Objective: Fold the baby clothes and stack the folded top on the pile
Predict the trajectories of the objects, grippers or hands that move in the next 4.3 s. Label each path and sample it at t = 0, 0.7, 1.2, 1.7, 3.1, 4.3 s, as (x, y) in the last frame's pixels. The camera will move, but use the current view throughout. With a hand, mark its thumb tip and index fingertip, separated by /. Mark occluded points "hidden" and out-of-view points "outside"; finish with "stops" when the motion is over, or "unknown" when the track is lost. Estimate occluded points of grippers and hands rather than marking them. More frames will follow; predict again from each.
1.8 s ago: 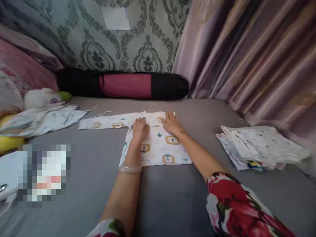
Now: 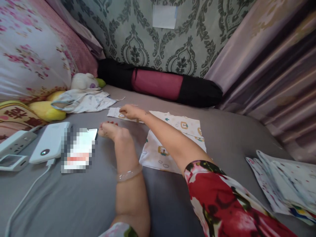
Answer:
left hand: (109, 122)/(106, 121) (131, 114)/(131, 114) unknown

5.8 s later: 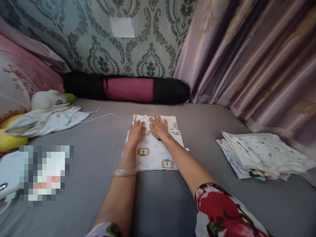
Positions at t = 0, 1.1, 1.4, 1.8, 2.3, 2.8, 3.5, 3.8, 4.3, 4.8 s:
left hand: (144, 128)/(145, 124) (150, 122)/(148, 116) (151, 123)/(150, 117) (146, 124)/(144, 118) (132, 124)/(129, 122) (130, 133)/(128, 134) (128, 156)/(123, 151) (129, 166)/(125, 151) (127, 171)/(127, 160) (125, 143)/(126, 143)
right hand: (151, 124)/(150, 118) (159, 122)/(160, 116) (158, 123)/(157, 117) (164, 123)/(164, 117) (180, 124)/(178, 124) (179, 133)/(179, 133) (185, 154)/(184, 149) (187, 163)/(184, 152) (190, 166)/(185, 163) (188, 144)/(186, 142)

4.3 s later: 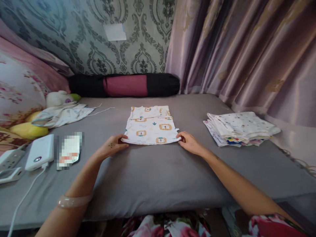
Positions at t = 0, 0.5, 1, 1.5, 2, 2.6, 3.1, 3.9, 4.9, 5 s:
white lion-print baby top: (151, 125) (150, 119) (151, 118) (152, 115) (152, 113) (152, 115) stops
left hand: (129, 144)/(128, 140) (126, 126)/(127, 127) (128, 116)/(131, 117) (130, 110)/(132, 109) (131, 108)/(132, 108) (132, 109)/(132, 109) (130, 112)/(128, 111) (149, 113)/(147, 108) stops
right hand: (179, 141)/(176, 139) (177, 123)/(176, 123) (174, 114)/(173, 113) (172, 108)/(172, 108) (170, 105)/(171, 106) (170, 106)/(171, 107) (173, 106)/(171, 110) (151, 113)/(149, 108) (151, 112)/(152, 107) (151, 112)/(152, 107)

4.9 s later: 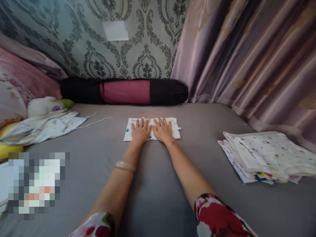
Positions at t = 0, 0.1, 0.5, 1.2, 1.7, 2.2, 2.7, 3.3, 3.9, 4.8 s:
left hand: (150, 126)/(147, 120) (150, 126)/(147, 120) (145, 124)/(141, 119) (139, 123)/(134, 120) (138, 124)/(133, 121) (138, 123)/(136, 118) (144, 123)/(145, 118) (150, 125)/(149, 119) (148, 124)/(145, 119) (138, 123)/(134, 120)
right hand: (154, 126)/(154, 120) (153, 127)/(154, 120) (158, 124)/(159, 118) (165, 122)/(169, 118) (166, 122)/(170, 119) (145, 129)/(146, 121) (149, 126)/(149, 120) (155, 125)/(156, 118) (161, 123)/(164, 118) (166, 123)/(171, 119)

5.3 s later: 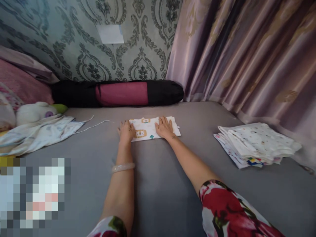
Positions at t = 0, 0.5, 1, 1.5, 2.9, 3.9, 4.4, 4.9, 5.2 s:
left hand: (132, 124)/(130, 121) (129, 125)/(129, 121) (127, 126)/(126, 121) (122, 126)/(120, 120) (145, 124)/(143, 120) (140, 120)/(141, 119) unknown
right hand: (156, 123)/(159, 117) (142, 125)/(144, 119) (137, 126)/(140, 120) (128, 129)/(129, 121) (156, 122)/(156, 117) (165, 119)/(162, 118) (159, 114)/(162, 113) (167, 122)/(164, 120) (170, 117)/(168, 116)

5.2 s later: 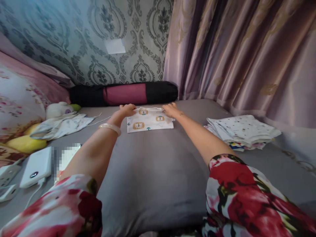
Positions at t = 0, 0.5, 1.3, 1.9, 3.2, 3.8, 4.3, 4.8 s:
white lion-print baby top: (150, 119) (151, 112) (154, 135) stops
left hand: (135, 113)/(136, 112) (132, 108)/(135, 107) (130, 146)/(140, 142) (153, 131)/(153, 125) (153, 131)/(152, 126) (148, 130)/(144, 126) (142, 129)/(138, 126) (139, 129)/(135, 127)
right hand: (164, 111)/(163, 111) (173, 107)/(167, 105) (178, 142)/(169, 140) (156, 132)/(154, 125) (157, 132)/(156, 125) (161, 130)/(161, 124) (165, 128)/(168, 123) (167, 128)/(170, 123)

